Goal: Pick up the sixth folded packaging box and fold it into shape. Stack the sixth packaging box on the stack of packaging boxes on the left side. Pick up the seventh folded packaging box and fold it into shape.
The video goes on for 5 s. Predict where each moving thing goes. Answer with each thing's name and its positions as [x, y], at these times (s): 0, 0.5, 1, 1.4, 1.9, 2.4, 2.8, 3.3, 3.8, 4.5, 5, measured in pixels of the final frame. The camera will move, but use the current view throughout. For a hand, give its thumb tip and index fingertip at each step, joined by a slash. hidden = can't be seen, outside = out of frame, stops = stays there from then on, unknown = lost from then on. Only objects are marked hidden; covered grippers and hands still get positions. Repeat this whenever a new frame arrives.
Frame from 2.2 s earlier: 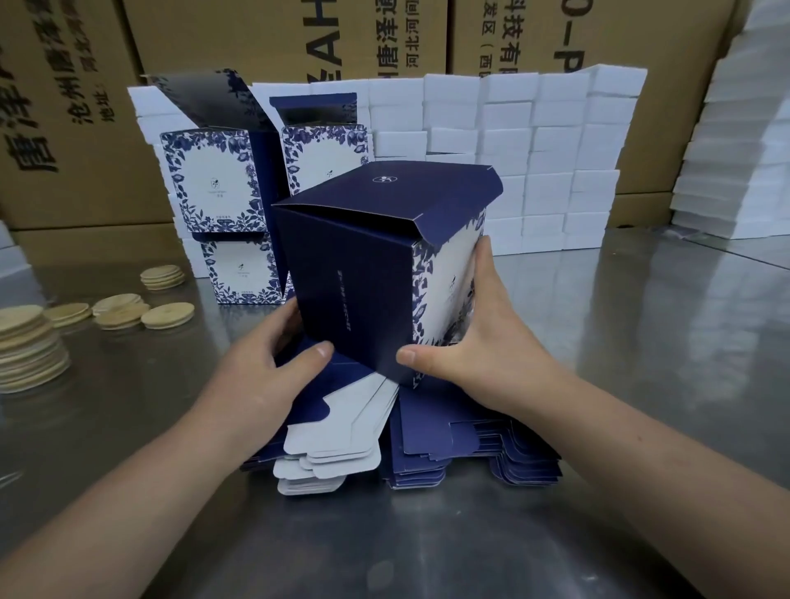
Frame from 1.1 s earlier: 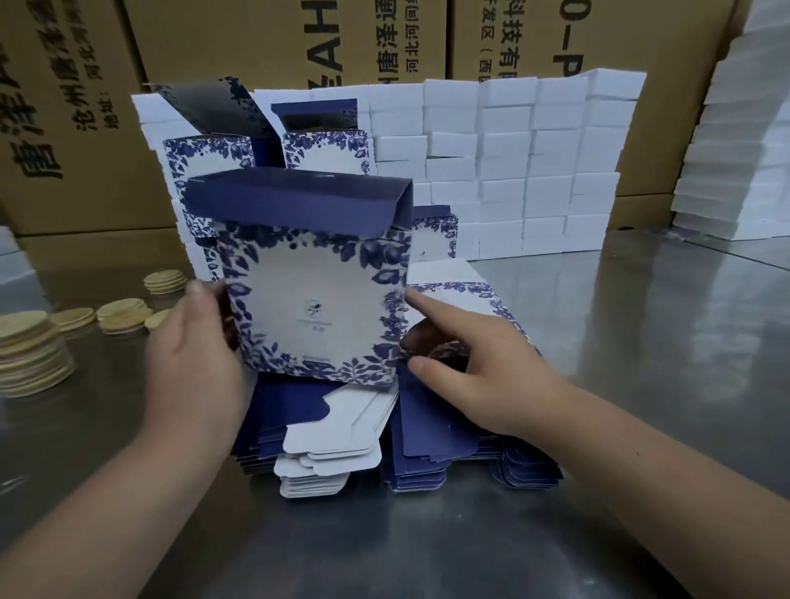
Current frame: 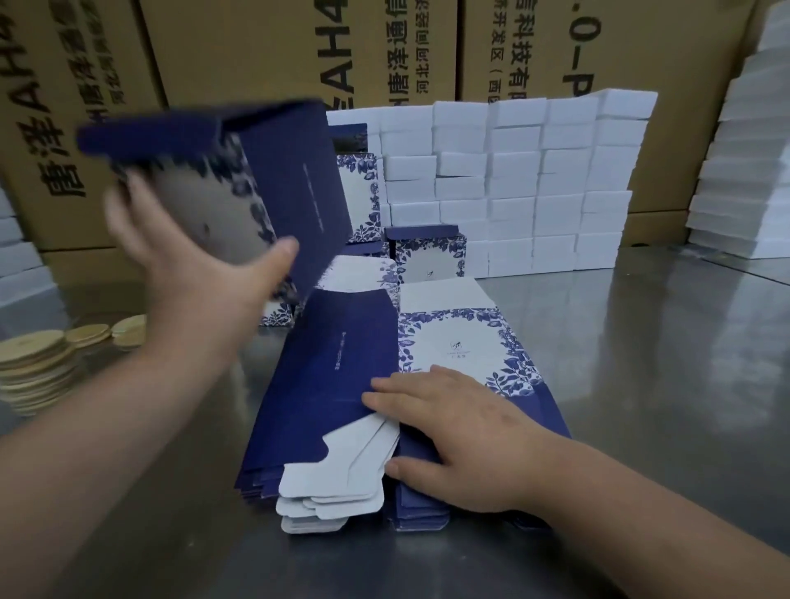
navy and white floral packaging box: [244, 198] [244, 198] [244, 198] [238, 202] [259, 205] stops
navy and white floral packaging box: [279, 311] [279, 311] [279, 311] [279, 311] [265, 275] [260, 287] stops

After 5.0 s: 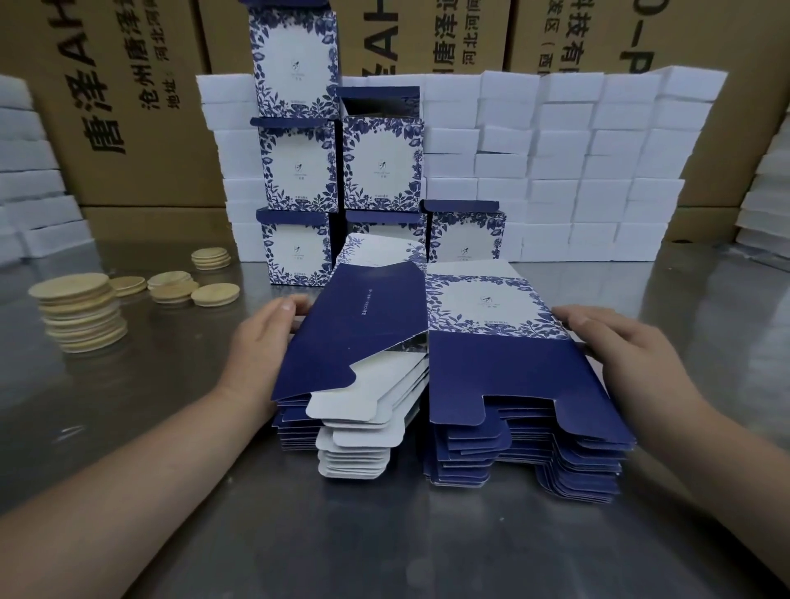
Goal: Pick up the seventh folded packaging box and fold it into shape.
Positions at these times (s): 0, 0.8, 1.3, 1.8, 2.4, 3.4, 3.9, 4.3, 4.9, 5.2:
navy and white floral packaging box: [428, 324] [429, 304] [444, 298] [461, 303] [455, 299] [457, 297] [462, 297] [455, 290] [465, 284] [475, 280]
left hand: [285, 300]/[311, 288] [280, 271]/[324, 264] [332, 281]/[345, 254] [368, 301]/[372, 259] [437, 355]/[413, 322] [395, 333]/[426, 271] [397, 349]/[411, 259] [393, 340]/[399, 263] [414, 340]/[412, 333] [430, 376]/[441, 309]
right hand: [566, 313]/[546, 312] [585, 296]/[546, 270] [561, 322]/[561, 239] [576, 326]/[586, 238] [511, 356]/[520, 262] [566, 345]/[497, 314] [487, 397]/[482, 327] [481, 437]/[462, 329] [491, 405]/[482, 318] [503, 399]/[512, 283]

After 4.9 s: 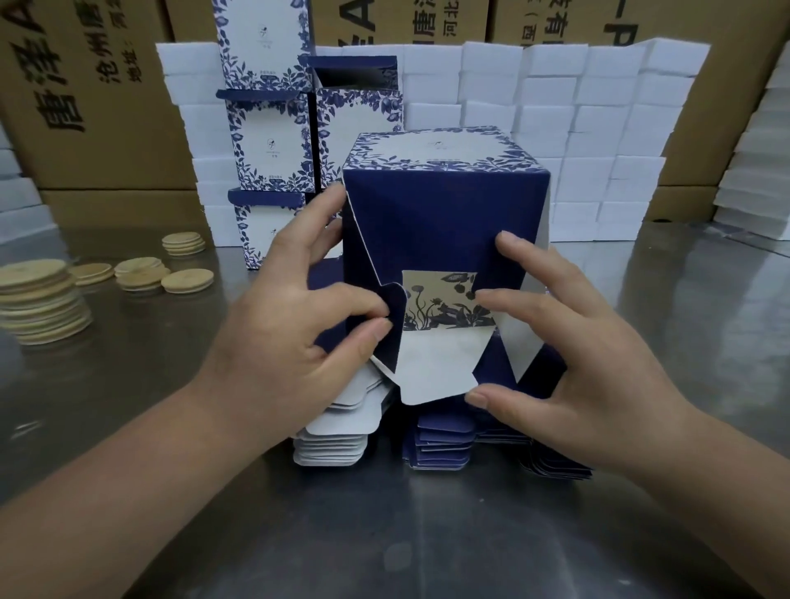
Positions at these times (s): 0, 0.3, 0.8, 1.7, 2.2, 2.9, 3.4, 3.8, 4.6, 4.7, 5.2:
navy and white floral packaging box: [442, 262] [452, 257] [451, 253] [473, 272] [467, 278] [468, 275] [473, 270] [470, 270] [461, 280] [461, 279] [462, 289]
left hand: [389, 321]/[388, 314] [406, 359]/[416, 288] [430, 362]/[439, 335] [443, 345]/[431, 387] [461, 388]/[440, 414] [492, 439]/[496, 398] [458, 355]/[444, 291] [453, 346]/[436, 301] [430, 333]/[379, 184] [432, 337]/[371, 196] [438, 328]/[382, 174]
right hand: [468, 387]/[460, 297] [480, 379]/[490, 258] [537, 334]/[552, 197] [527, 321]/[504, 231] [538, 300]/[519, 245] [527, 292]/[537, 224] [505, 310]/[534, 224] [507, 318]/[522, 251] [493, 342]/[508, 238] [481, 347]/[506, 248] [461, 340]/[506, 243]

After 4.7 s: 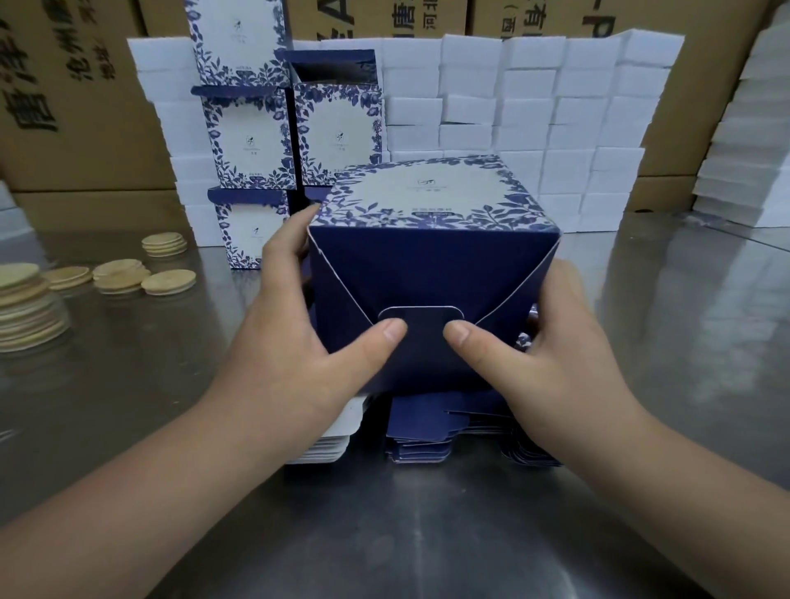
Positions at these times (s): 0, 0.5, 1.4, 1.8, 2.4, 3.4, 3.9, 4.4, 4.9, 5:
left hand: [406, 330]/[340, 190] [411, 321]/[348, 168] [414, 330]/[364, 220] [415, 327]/[359, 228] [415, 324]/[360, 238] [408, 317]/[360, 234] [405, 315]/[347, 223] [415, 333]/[316, 189] [348, 300]/[314, 215] [341, 296]/[319, 221]
right hand: [454, 339]/[476, 239] [437, 333]/[478, 234] [436, 322]/[465, 249] [434, 321]/[463, 252] [442, 322]/[462, 256] [442, 320]/[465, 258] [442, 321]/[467, 258] [443, 332]/[486, 246] [462, 320]/[474, 245] [456, 324]/[474, 240]

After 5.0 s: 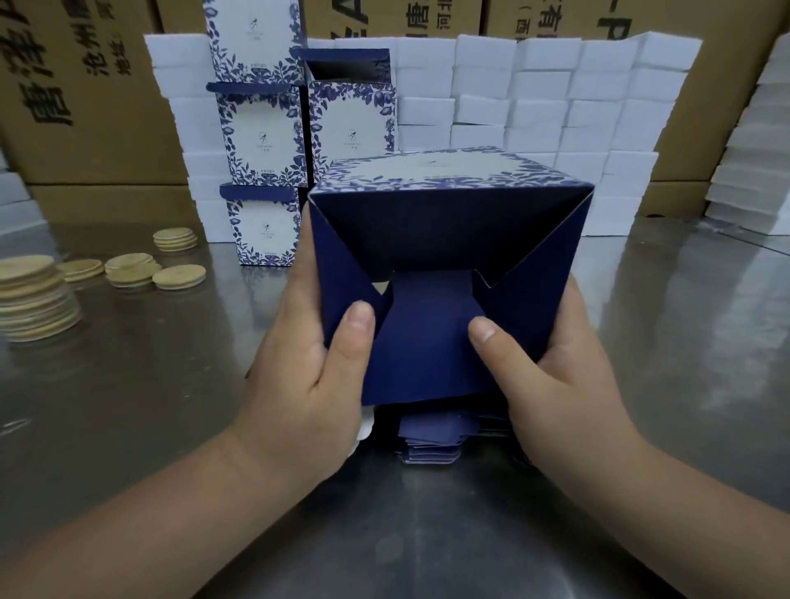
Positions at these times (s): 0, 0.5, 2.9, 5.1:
navy and white floral packaging box: [447, 272] [428, 266] [444, 280] hidden
left hand: [357, 294]/[335, 218] [351, 279]/[355, 220] [335, 267]/[310, 138] unknown
right hand: [471, 325]/[492, 241] [429, 355]/[493, 226] [542, 288]/[570, 153] unknown

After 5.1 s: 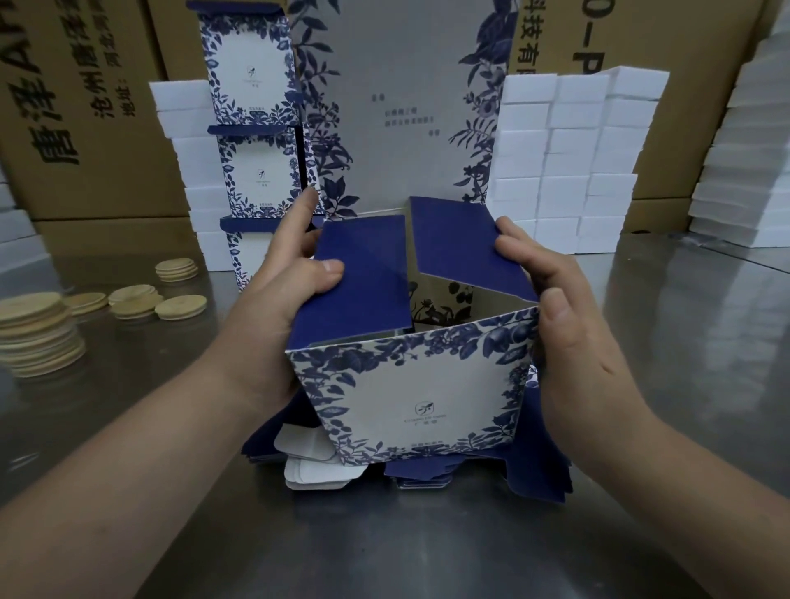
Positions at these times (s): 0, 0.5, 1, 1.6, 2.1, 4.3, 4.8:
navy and white floral packaging box: hidden [429, 326] [431, 328] [419, 313] [404, 319] hidden [372, 317]

